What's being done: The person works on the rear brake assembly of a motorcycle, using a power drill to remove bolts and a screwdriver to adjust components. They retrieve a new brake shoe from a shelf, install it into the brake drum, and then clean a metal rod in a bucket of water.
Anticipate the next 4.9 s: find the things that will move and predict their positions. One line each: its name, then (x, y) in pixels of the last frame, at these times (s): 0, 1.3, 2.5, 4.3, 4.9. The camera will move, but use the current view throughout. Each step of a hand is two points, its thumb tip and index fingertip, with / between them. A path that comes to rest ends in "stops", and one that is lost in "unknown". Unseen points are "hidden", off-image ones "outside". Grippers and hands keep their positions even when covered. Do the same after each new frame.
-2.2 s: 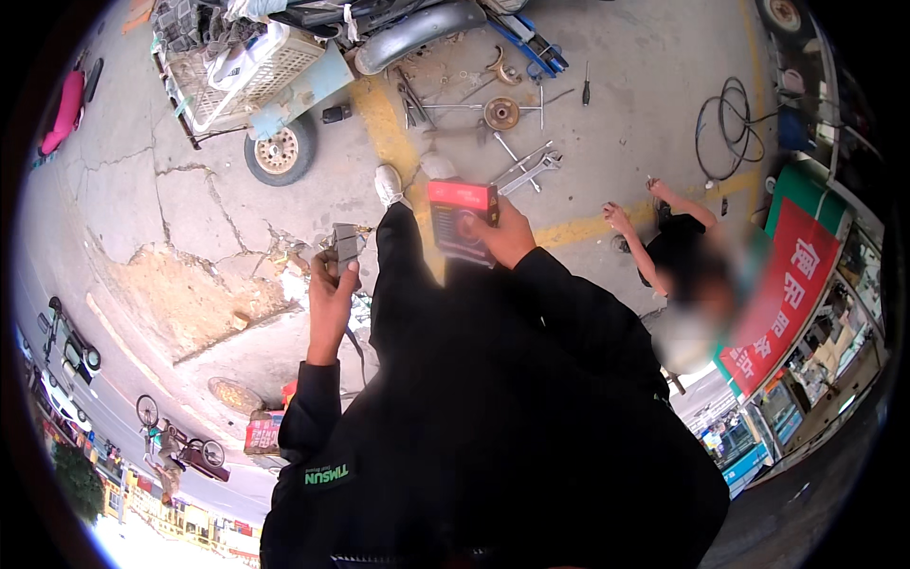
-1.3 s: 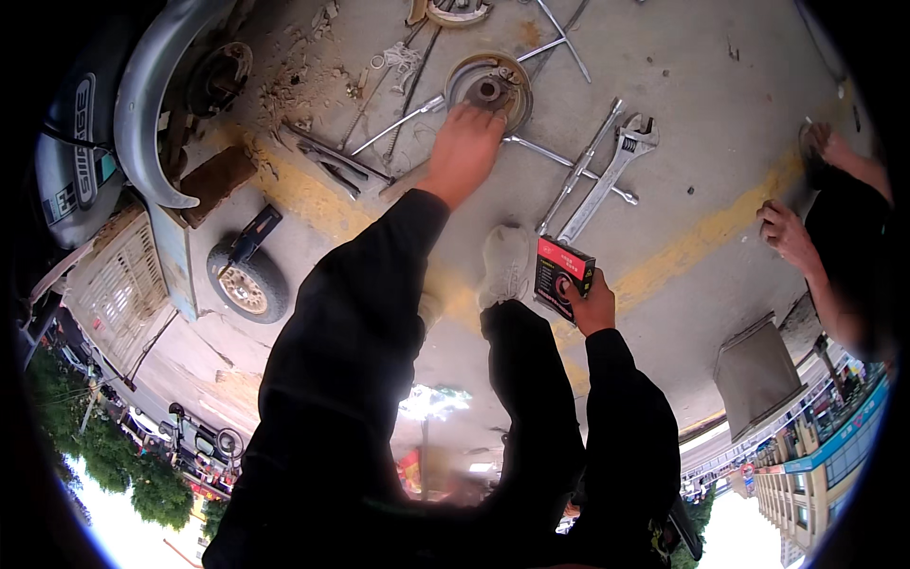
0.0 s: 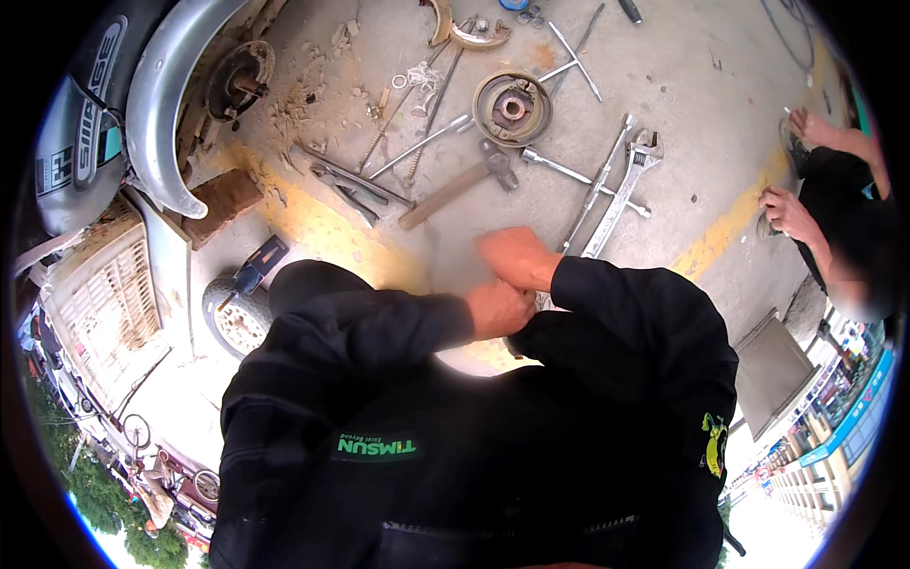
pair of brake shoes with springs: (512, 108) (510, 104) (327, 140) (329, 100) (315, 120)
left hand: (517, 314)/(516, 309) (482, 262)/(477, 259) (270, 198)/(297, 148) (286, 110)/(276, 104) (279, 115)/(272, 111)
right hand: (491, 259)/(496, 257) (512, 143)/(521, 125) (308, 77)/(318, 95) (341, 96)/(343, 91) (345, 99)/(324, 89)

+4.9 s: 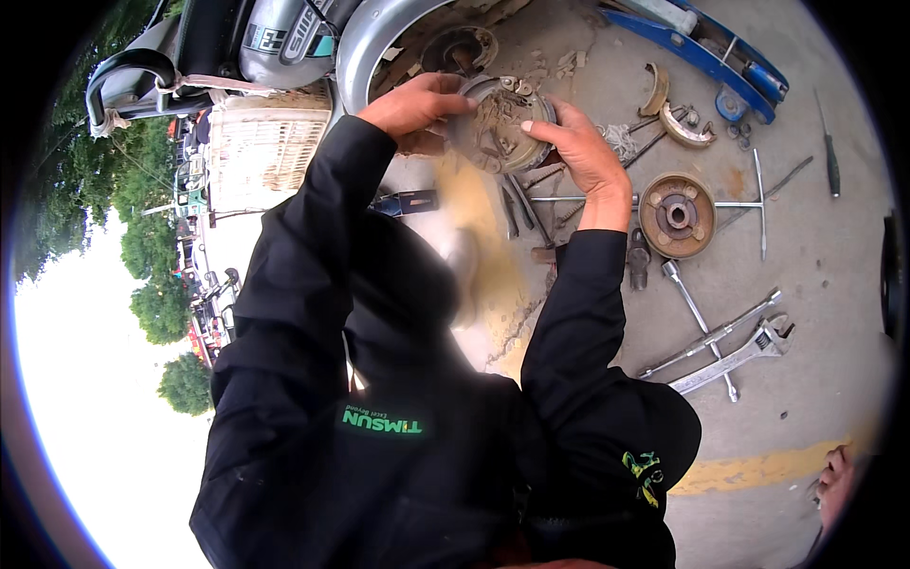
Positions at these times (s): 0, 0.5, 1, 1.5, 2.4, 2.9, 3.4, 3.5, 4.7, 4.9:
pair of brake shoes with springs: (502, 124) (539, 106) (510, 96) (490, 89) (453, 65) (473, 68) (461, 63) stops
left hand: (472, 103)/(473, 95) (515, 90)/(511, 75) (492, 83)/(485, 63) (472, 83)/(462, 62) (441, 58)/(428, 44) (458, 67)/(447, 50) (447, 68)/(436, 51) (447, 66)/(434, 51) (454, 57)/(442, 38) (455, 56)/(445, 37)
right hand: (529, 122)/(522, 102) (551, 120)/(563, 111) (518, 113)/(529, 104) (484, 110)/(498, 105) (454, 89)/(472, 85) (485, 85)/(495, 75) (474, 82)/(489, 70) (474, 81)/(490, 68) (469, 85)/(482, 74) (470, 83)/(480, 74)

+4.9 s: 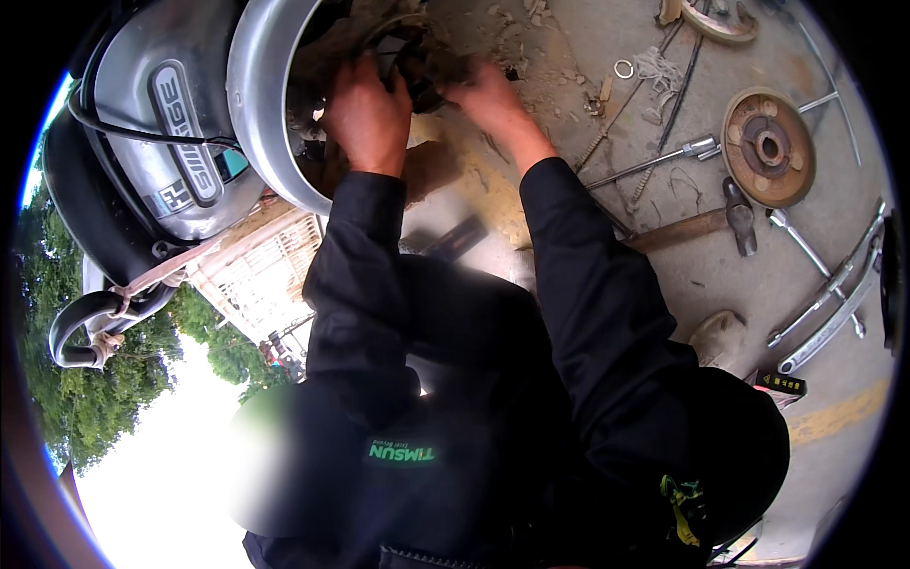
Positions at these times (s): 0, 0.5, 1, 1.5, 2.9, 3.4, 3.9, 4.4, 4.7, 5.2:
pair of brake shoes with springs: (412, 65) (412, 67) (412, 64) (415, 64) (412, 68) (419, 65) (422, 71) (429, 76) (434, 72) (429, 63)
left hand: (396, 69)/(370, 54) (394, 68)/(368, 47) (382, 57)/(380, 22) (382, 53)/(420, 13) (412, 56)/(401, 19) (415, 56)/(403, 20) (418, 57)/(405, 22) (425, 60)/(408, 25) (427, 56)/(408, 23) (430, 46)/(408, 18)
right hand: (437, 88)/(443, 70) (434, 86)/(440, 71) (430, 87)/(445, 69) (420, 90)/(446, 66) (429, 95)/(440, 77) (430, 99)/(443, 86) (428, 95)/(445, 91) (427, 101)/(444, 86) (432, 96)/(447, 65) (424, 87)/(429, 61)

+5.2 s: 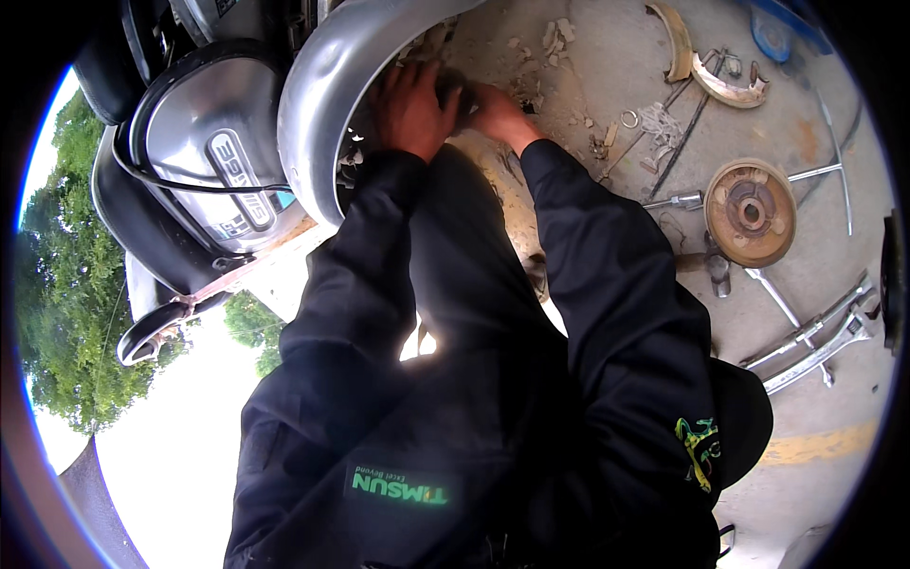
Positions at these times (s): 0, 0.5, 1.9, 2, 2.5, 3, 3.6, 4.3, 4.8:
pair of brake shoes with springs: (452, 97) (444, 97) (433, 118) (440, 111) (443, 113) (435, 103) stops
flat steel pry bar: (578, 235) (578, 235) (512, 231) (514, 226) (499, 236) (507, 245) (457, 227) (464, 250) (475, 182)
left hand: (452, 89)/(432, 61) (449, 81)/(431, 55) (453, 69)/(439, 42) (447, 68)/(431, 42) (450, 72)/(434, 44) (506, 295)/(492, 286) (531, 361)/(532, 353) stops
right hand: (448, 119)/(452, 90) (487, 164)/(497, 148) (552, 196)/(575, 193) (551, 198)/(571, 193) (529, 216)/(545, 213) (562, 218)/(581, 218) (527, 212)/(549, 207) (515, 220)/(534, 215) (553, 165)/(580, 163)

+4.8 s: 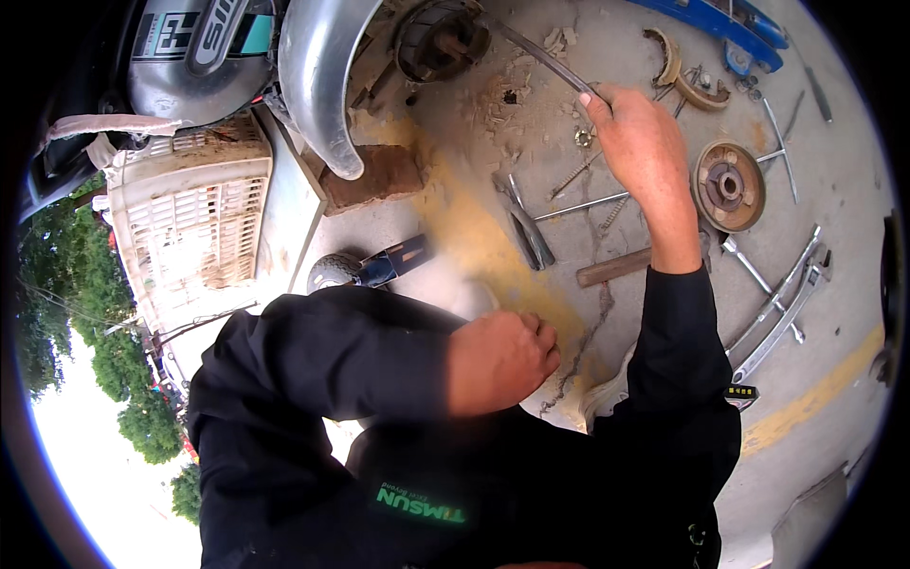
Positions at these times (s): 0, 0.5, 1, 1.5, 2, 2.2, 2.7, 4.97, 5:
flat steel pry bar: (552, 63) (591, 80) (544, 69) (504, 116) (500, 138) (482, 119) (504, 146) (592, 259) (597, 272)
left hand: (523, 369)/(534, 355) (506, 369)/(521, 354) (510, 374)/(521, 362) (522, 375)/(528, 366) (531, 380)/(540, 369) (530, 379)/(541, 367) (535, 379)/(545, 367) (539, 400)/(541, 392) (540, 403)/(541, 394)
right hand: (594, 99)/(608, 113) (663, 128)/(671, 135) (598, 109)/(607, 111) (549, 141)/(565, 149) (553, 165)/(564, 162) (538, 149)/(552, 152) (553, 167)/(568, 173) (628, 286)/(645, 282) (631, 297)/(649, 294)

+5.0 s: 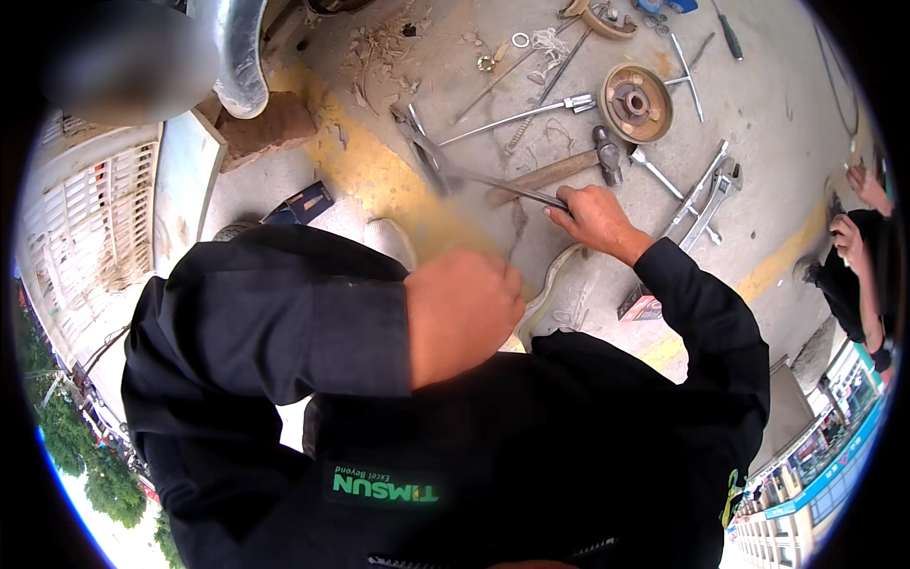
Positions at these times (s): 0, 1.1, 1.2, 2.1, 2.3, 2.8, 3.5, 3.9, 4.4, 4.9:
flat steel pry bar: (512, 188) (534, 206) stops
thin brake rod with coil spring: (513, 67) outside (689, 10) (652, 13) outside outside outside (745, 17) (673, 110) outside
left hand: (489, 318)/(487, 310) (466, 272)/(475, 234) (465, 254)/(471, 216) (455, 178)/(454, 145) (485, 101)/(471, 50) (548, 62)/(529, 86) (563, 57)/(536, 40) (563, 89)/(547, 84) (567, 192)/(563, 173) (474, 74)/(465, 78)
right hand: (547, 210)/(564, 206) outside outside outside outside unknown

